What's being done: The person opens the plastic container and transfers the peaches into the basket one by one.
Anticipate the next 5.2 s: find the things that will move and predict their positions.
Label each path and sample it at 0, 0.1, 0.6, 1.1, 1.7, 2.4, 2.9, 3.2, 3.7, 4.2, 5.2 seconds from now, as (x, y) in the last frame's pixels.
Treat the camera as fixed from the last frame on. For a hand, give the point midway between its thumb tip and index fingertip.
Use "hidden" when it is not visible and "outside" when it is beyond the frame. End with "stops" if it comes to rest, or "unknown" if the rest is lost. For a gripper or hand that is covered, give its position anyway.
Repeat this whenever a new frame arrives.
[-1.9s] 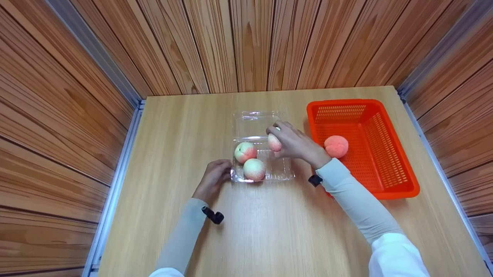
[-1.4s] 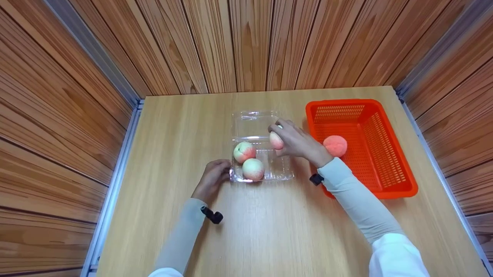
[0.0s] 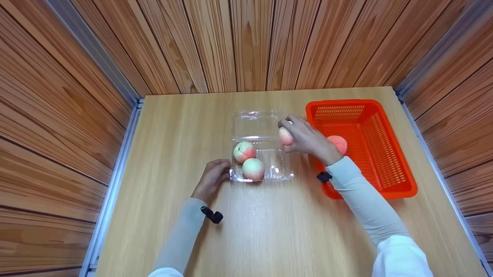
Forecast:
pale yellow and pink peach: (287, 135) (288, 135) (292, 133) (297, 132) (302, 130) (308, 127) (314, 125) (316, 124) (319, 124) (321, 123) (328, 121)
right hand: (283, 139) (284, 138) (288, 137) (292, 134) (299, 133) (306, 129) (311, 127) (313, 126) (317, 126) (319, 125) (325, 124)

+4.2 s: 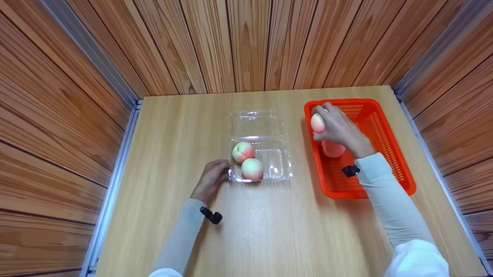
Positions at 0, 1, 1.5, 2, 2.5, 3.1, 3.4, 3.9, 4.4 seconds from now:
pale yellow and pink peach: (320, 122) (326, 121) (329, 121) (331, 122) (333, 122) (337, 122) (339, 122) (341, 123) (345, 123)
right hand: (318, 124) (323, 124) (327, 123) (329, 124) (331, 124) (334, 125) (337, 125) (338, 126) (342, 125)

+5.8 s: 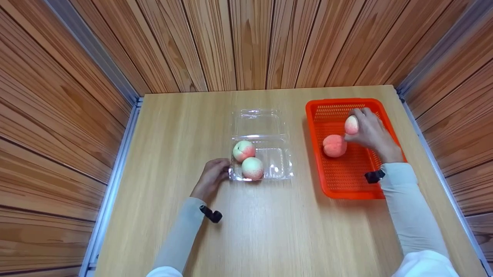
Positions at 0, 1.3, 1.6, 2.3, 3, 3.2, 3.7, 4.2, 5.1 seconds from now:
pale yellow and pink peach: (354, 125) (358, 127) (358, 128) (359, 130) (359, 131) (358, 132) (357, 135) (356, 138) (356, 140)
right hand: (351, 127) (354, 129) (354, 129) (354, 130) (355, 132) (355, 132) (352, 136) stops

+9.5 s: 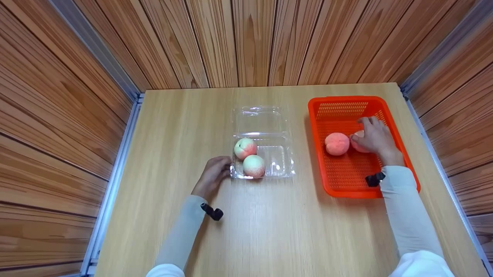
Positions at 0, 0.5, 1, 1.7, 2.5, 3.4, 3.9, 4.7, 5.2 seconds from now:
right hand: (358, 130) (357, 128) (357, 126) (359, 123) (356, 122) (350, 118) (347, 117) (341, 116) (335, 115)

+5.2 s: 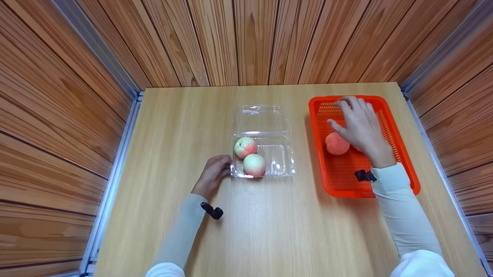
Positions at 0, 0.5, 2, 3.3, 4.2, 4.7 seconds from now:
right hand: (336, 114) (329, 113) (310, 115) (291, 123) (281, 127) (277, 129)

